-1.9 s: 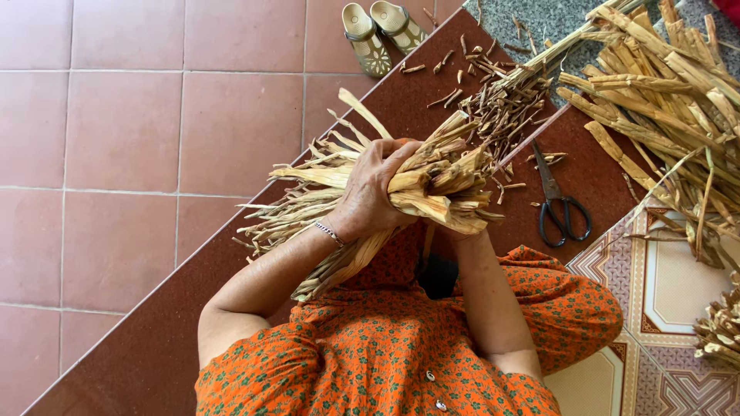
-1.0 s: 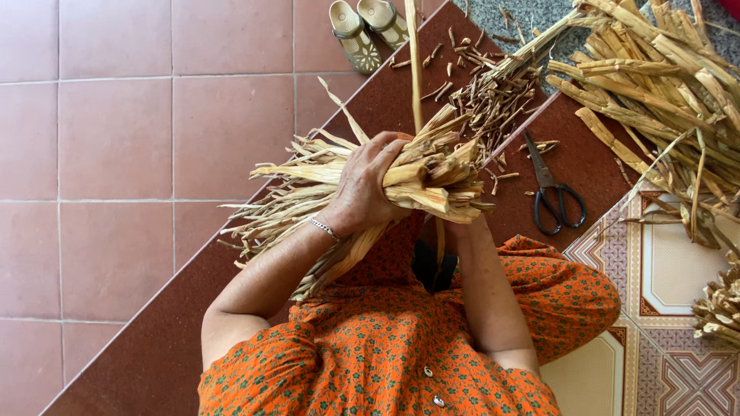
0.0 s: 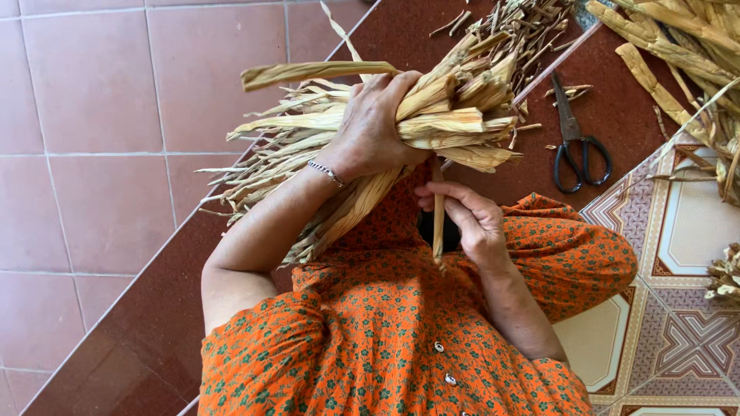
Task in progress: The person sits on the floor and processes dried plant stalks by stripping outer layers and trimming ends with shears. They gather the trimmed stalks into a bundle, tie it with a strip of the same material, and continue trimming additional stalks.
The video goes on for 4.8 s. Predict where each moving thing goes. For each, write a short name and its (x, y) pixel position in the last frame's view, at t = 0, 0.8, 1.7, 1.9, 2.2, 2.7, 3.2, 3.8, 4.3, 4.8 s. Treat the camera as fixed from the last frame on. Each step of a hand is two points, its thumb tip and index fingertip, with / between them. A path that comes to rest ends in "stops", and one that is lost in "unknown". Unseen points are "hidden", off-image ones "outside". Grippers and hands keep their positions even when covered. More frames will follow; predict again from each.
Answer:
bundle of dried stalks: (370, 144) (331, 141) (352, 143) (353, 142) (371, 143) (354, 145) (343, 147) stops
dried stalk tying strip: (437, 191) (423, 98) (439, 103) (436, 115) (455, 120) (450, 101) (462, 101) (474, 109) stops
black-handled scissors: (573, 139) (573, 139) (573, 139) (563, 141) (558, 145) (574, 146) (544, 215) (526, 204) (526, 194) (507, 202)
left hand: (426, 151)/(419, 75) (428, 147)/(431, 78) (446, 140)/(445, 120) (441, 136)/(454, 104) (456, 138)/(472, 111) (454, 140)/(452, 126) (459, 144)/(467, 116) (465, 150)/(462, 135) (463, 142)/(466, 123) (460, 145)/(466, 123)
right hand: (448, 199)/(436, 183) (424, 121)/(443, 125) (614, 108)/(616, 106) (577, 146)/(589, 135) (564, 162)/(577, 141) (566, 144)/(578, 139) (600, 282)/(539, 190) (549, 260)/(521, 179) (535, 223)/(518, 173) (515, 245)/(508, 170)

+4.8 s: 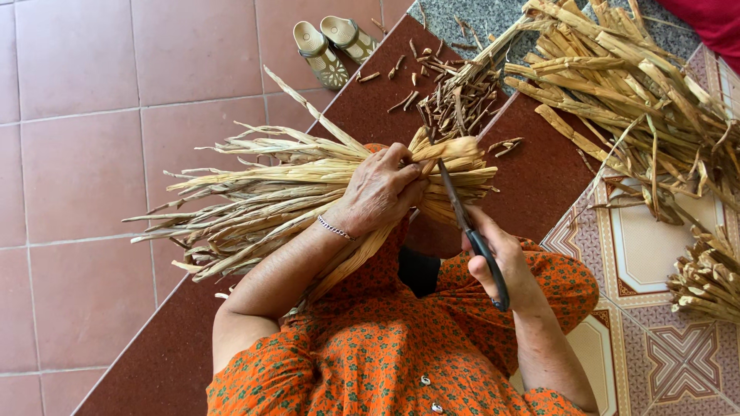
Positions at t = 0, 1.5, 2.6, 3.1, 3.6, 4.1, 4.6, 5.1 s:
bundle of dried stalks: (326, 194) (333, 194) (347, 195) (339, 196) (328, 200) (332, 210) (341, 208) (362, 215)
dried stalk tying strip: (428, 154) (427, 162) (429, 173) (418, 184) (430, 166) (428, 168) (439, 162) (434, 154)
black-handled scissors: (468, 231) (510, 163) (517, 186) stops
left hand: (423, 187)/(426, 169) (413, 192)/(416, 177) (415, 163)/(409, 156) (421, 161)/(416, 154) (425, 191)/(422, 181) (419, 192)/(418, 177) (419, 196)/(423, 180) (408, 188)/(414, 177)
right hand: (477, 265)/(467, 205) (508, 179)/(515, 162) (427, 214)/(436, 203) (403, 228)/(401, 215) (393, 235)/(388, 216) (408, 251)/(401, 245) (426, 198)/(443, 176) (425, 195)/(438, 193)

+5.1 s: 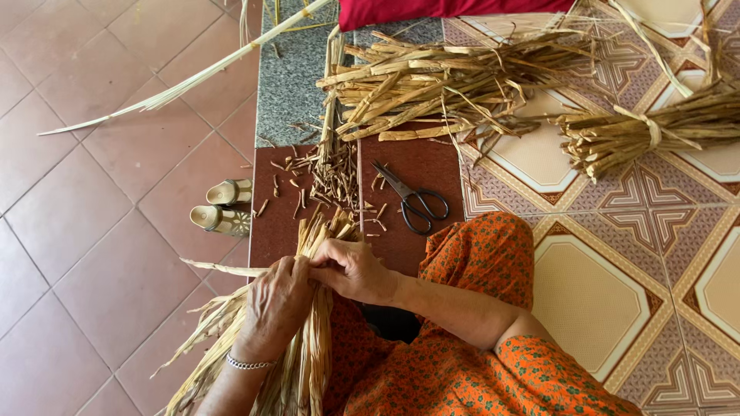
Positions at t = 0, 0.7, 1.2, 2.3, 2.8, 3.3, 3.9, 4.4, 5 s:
bundle of dried stalks: (283, 324) (262, 336) (218, 356) (181, 344) (200, 336) (210, 331) (201, 339) (210, 337) (197, 301)
dried stalk tying strip: (270, 252) (264, 246) (218, 266) (206, 279) (220, 268) (222, 263) (198, 278) (218, 279) (211, 251)
left hand: (305, 275)/(302, 265) (313, 281)/(306, 260) (311, 267)/(302, 261) (308, 255)/(286, 234) (329, 290)/(273, 249) (322, 284)/(266, 253) (327, 279)/(270, 256) (329, 280)/(272, 254) (320, 263)/(263, 218)
right hand: (306, 275)/(313, 267) (309, 281)/(312, 270) (307, 254)/(301, 224) (325, 260)/(323, 249) (333, 247)/(331, 232) (317, 240)/(313, 221) (324, 232)/(310, 215) (335, 245)/(324, 232) (334, 284)/(314, 239)

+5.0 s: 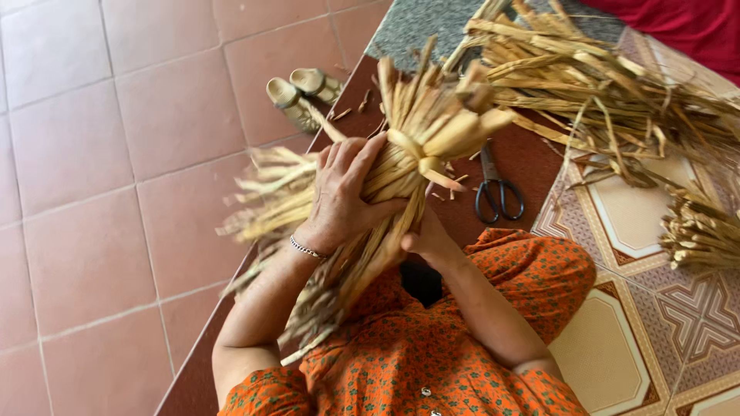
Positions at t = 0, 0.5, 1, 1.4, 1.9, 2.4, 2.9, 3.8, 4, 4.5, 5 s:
bundle of dried stalks: (364, 196) (526, 109) (512, 140) (600, 156) outside outside outside (724, 298) stops
dried stalk tying strip: (416, 153) (642, 72) (618, 75) outside (717, 244) (698, 278) (687, 297) (734, 312) stops
pile of loose dried stalks: (601, 92) (601, 92) (601, 92) (601, 92) (601, 92) (601, 92) (601, 92) (593, 83) (598, 87) (635, 120) (648, 111)
single dried stalk: hidden hidden hidden hidden hidden hidden hidden hidden (561, 58) (605, 116) (538, 114)
left hand: (403, 206)/(382, 133) (434, 125)/(433, 73) (455, 194)/(451, 96) (480, 156)/(547, 113) (475, 148)/(493, 108) (449, 168)/(458, 156) (450, 174)/(457, 163) (440, 184)/(442, 170) (429, 171)/(431, 163) (431, 178)/(435, 166) (437, 139)/(452, 101)
right hand: (410, 234)/(395, 178) (519, 142)/(512, 95) (516, 135)/(531, 97) (534, 171)/(535, 121) outside unknown

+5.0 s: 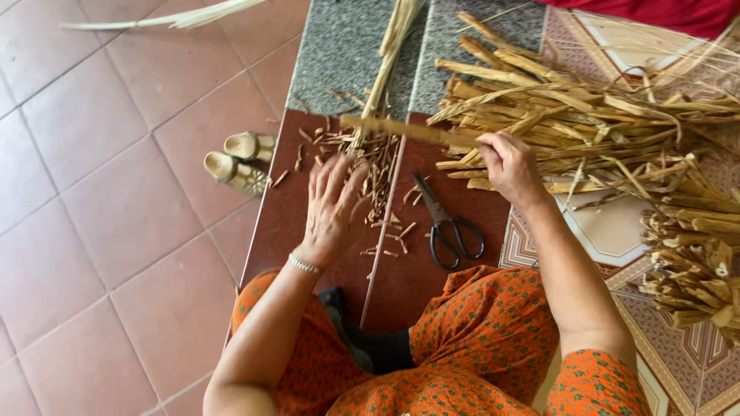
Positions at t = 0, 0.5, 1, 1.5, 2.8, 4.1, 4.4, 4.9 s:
single dried stalk: (468, 140) (441, 191) (425, 196) (409, 203) (403, 209) (453, 177) (469, 190) (463, 210)
left hand: (369, 201)/(369, 168) (355, 202)/(354, 188) (351, 194)/(351, 188) (353, 206)/(348, 194) (386, 226)/(384, 212) (383, 202)/(388, 192) (382, 198)/(381, 191) (403, 206)/(406, 199)
right hand: (483, 146)/(484, 142) (449, 191)/(444, 180) (433, 192)/(431, 191) (406, 207)/(406, 198) (408, 202)/(408, 204) (467, 172)/(469, 177) (486, 190)/(491, 193) (446, 210)/(441, 197)

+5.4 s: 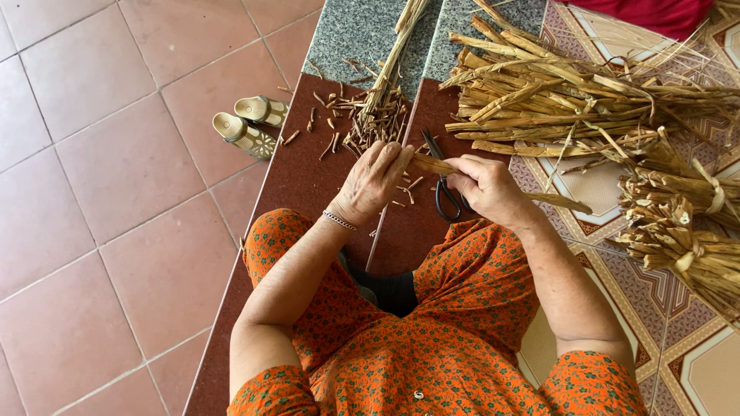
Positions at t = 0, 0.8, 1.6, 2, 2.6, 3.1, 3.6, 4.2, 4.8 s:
single dried stalk: (468, 176) (473, 171) (482, 180) (483, 182) (428, 170) (382, 206) (365, 221) (384, 235) (385, 203)
single dried stalk: (524, 149) (524, 149) (524, 149) (524, 149) (524, 149) (524, 149) (524, 149) (529, 165) (419, 149)
left hand: (399, 168)/(410, 146) (402, 167)/(409, 149) (428, 182)/(427, 164) (419, 165)/(418, 159) (349, 116)/(359, 114) (327, 101)/(335, 106) (319, 95)/(328, 93) (408, 142)/(409, 138) (296, 102)/(303, 97)
right hand: (449, 177)/(444, 167) (452, 161)/(446, 159) (441, 172)/(437, 165) (435, 168)/(433, 161) (439, 181)/(442, 182) (380, 213)/(379, 217) (477, 165)/(482, 158) (481, 152)/(482, 157) (444, 169)/(444, 167)

